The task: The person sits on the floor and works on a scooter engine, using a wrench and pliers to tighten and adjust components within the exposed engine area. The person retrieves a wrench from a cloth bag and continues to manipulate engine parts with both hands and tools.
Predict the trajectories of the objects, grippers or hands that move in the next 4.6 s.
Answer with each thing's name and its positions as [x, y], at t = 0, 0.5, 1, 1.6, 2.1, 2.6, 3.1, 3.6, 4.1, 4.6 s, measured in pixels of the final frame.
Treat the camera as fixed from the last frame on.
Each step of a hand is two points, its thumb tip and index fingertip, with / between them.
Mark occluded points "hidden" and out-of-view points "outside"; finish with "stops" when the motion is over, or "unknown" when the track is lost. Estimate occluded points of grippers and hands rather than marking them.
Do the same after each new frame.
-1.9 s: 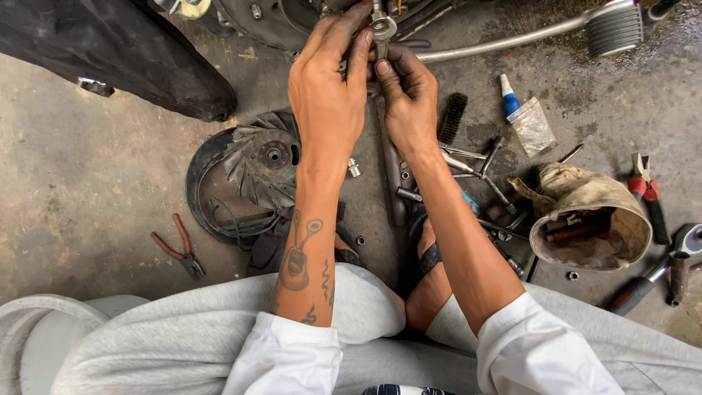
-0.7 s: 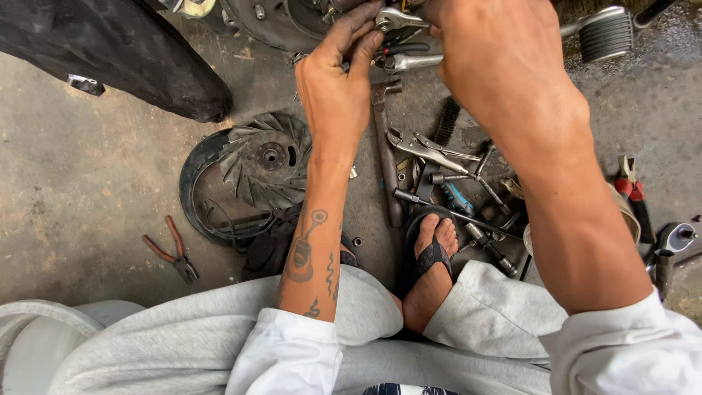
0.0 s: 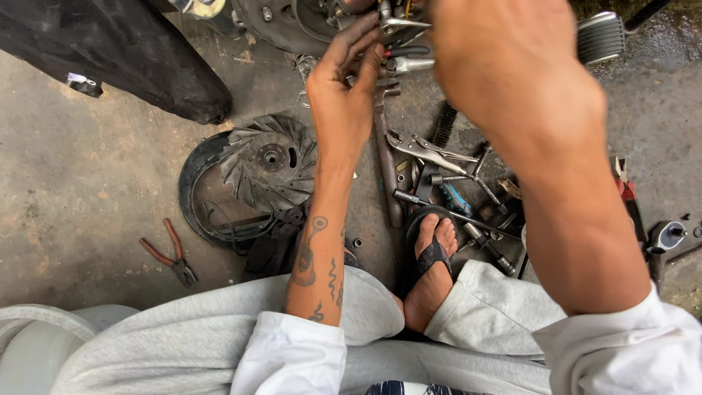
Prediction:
silver open-end wrench: [423, 25] [437, 144] [416, 166] [410, 169] [404, 173] [403, 173] [402, 175] [403, 173] [407, 172] [398, 169]
silver hex nut: [387, 23] [385, 14] [389, 29] [388, 31] [385, 25] [388, 24] [391, 33] [390, 32] [392, 47] [378, 112]
left hand: [380, 55]/[375, 21] [386, 26]/[411, 38] [379, 34]/[404, 36] [377, 32]/[408, 36] [385, 31]/[411, 38] [394, 32]/[404, 44] [406, 43]/[378, 34] [384, 30]/[393, 43] [383, 58]/[394, 59] [375, 104]/[384, 99]
right hand: [475, 39]/[462, 38] [439, 154]/[431, 148] [418, 174]/[415, 184] [413, 177]/[413, 190] [406, 181]/[409, 195] [405, 181]/[403, 192] [405, 183]/[400, 188] [409, 182]/[407, 191] [413, 182]/[410, 194] [398, 181]/[400, 171]

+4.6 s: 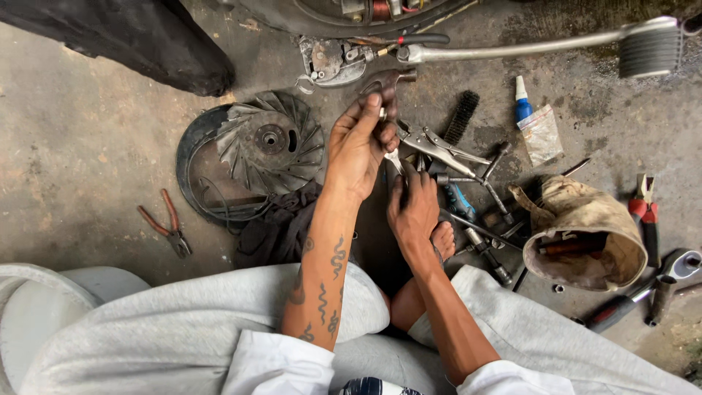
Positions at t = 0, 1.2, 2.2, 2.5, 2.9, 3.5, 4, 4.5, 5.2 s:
silver open-end wrench: [400, 171] hidden hidden hidden hidden [446, 68] [445, 39] [441, 43] [415, 39]
silver hex nut: [382, 113] [396, 40] [393, 22] [393, 19] [397, 19] [396, 20] [392, 21] stops
left hand: [378, 105]/[390, 98] [384, 44]/[384, 49] [396, 36]/[383, 27] [401, 32]/[384, 34] [392, 34]/[385, 29] [382, 45]/[383, 28] [374, 42]/[379, 29] [379, 47]/[379, 39] [383, 48]/[379, 40]
right hand: [399, 184]/[403, 173] [398, 183]/[399, 168] [392, 186]/[398, 169] [391, 189]/[398, 178] [391, 191]/[397, 178] [416, 67]/[421, 46] [403, 39]/[412, 33] [401, 42]/[409, 33] [397, 36]/[403, 31]

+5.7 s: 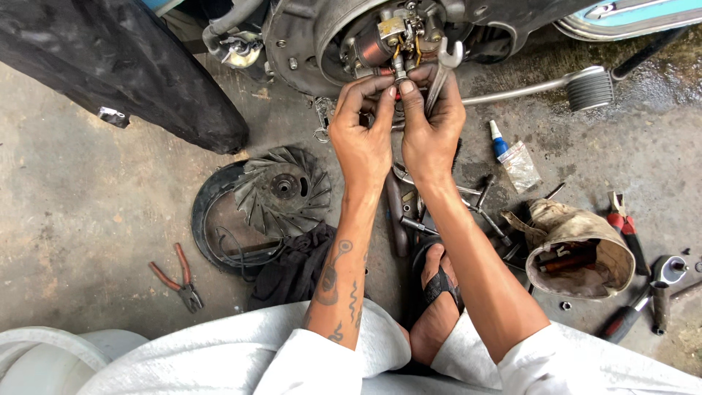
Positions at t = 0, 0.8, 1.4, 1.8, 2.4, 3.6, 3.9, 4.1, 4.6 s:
silver open-end wrench: [438, 84] [436, 81] [455, 90] [472, 160] [469, 172] [416, 204] [431, 134] [440, 96] [435, 89]
silver hex nut: [400, 79] [401, 80] [421, 93] [445, 151] [435, 168] [384, 204] [396, 130] [404, 89] [402, 78]
left hand: [390, 96]/[391, 88] [394, 97]/[393, 89] [398, 89]/[405, 94] [390, 83]/[405, 83] [424, 162]/[430, 163] [381, 216]/[381, 201] [391, 146]/[389, 129] [395, 106]/[393, 88] [391, 91]/[390, 82]
right hand: [408, 88]/[413, 86] [411, 88]/[414, 88] [431, 103]/[436, 89] [450, 161]/[456, 161] [444, 180]/[447, 174] [393, 213]/[393, 205] [403, 144]/[405, 136] [414, 106]/[416, 97] [410, 92]/[415, 87]

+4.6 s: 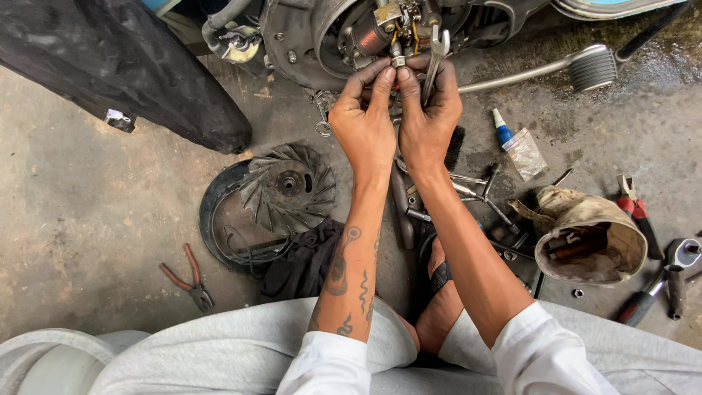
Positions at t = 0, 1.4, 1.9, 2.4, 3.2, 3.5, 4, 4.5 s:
silver open-end wrench: [432, 71] [424, 66] [431, 71] [390, 90] [432, 59] [431, 68] [372, 90] [442, 73]
left hand: [388, 76]/[387, 67] [384, 68]/[400, 77] [385, 71]/[389, 76] [385, 64]/[386, 86] [387, 65]/[398, 76] [388, 72]/[387, 78] [359, 76]/[361, 70] [389, 75]/[392, 74]
right hand: [407, 76]/[412, 70] [457, 78]/[449, 75] [434, 77]/[431, 75] [387, 99]/[377, 93] [451, 67]/[443, 61] [444, 79]/[437, 72] [377, 98]/[364, 93] [442, 88]/[441, 80]

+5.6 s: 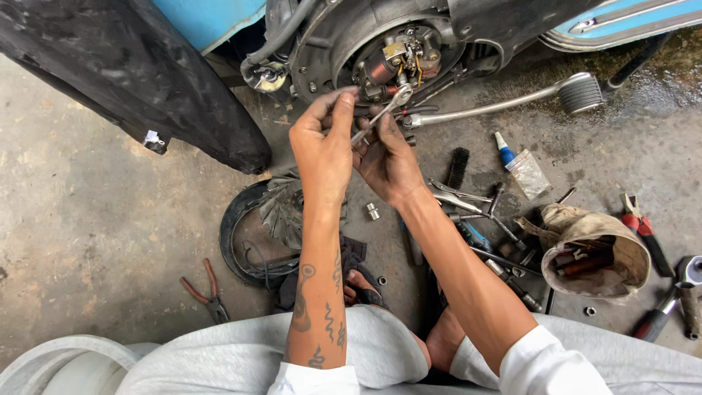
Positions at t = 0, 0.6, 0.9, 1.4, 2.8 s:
silver open-end wrench: [378, 116] [445, 97] [436, 87] [394, 111] [405, 108]
left hand: [348, 102]/[355, 96] [406, 103]/[409, 101] [402, 102]/[405, 97] [382, 113]/[386, 103] [398, 95]/[397, 93]
right hand: [386, 124]/[373, 121] [450, 108]/[452, 104] [447, 101]/[445, 93] [390, 117]/[378, 116] [403, 116]/[399, 125]

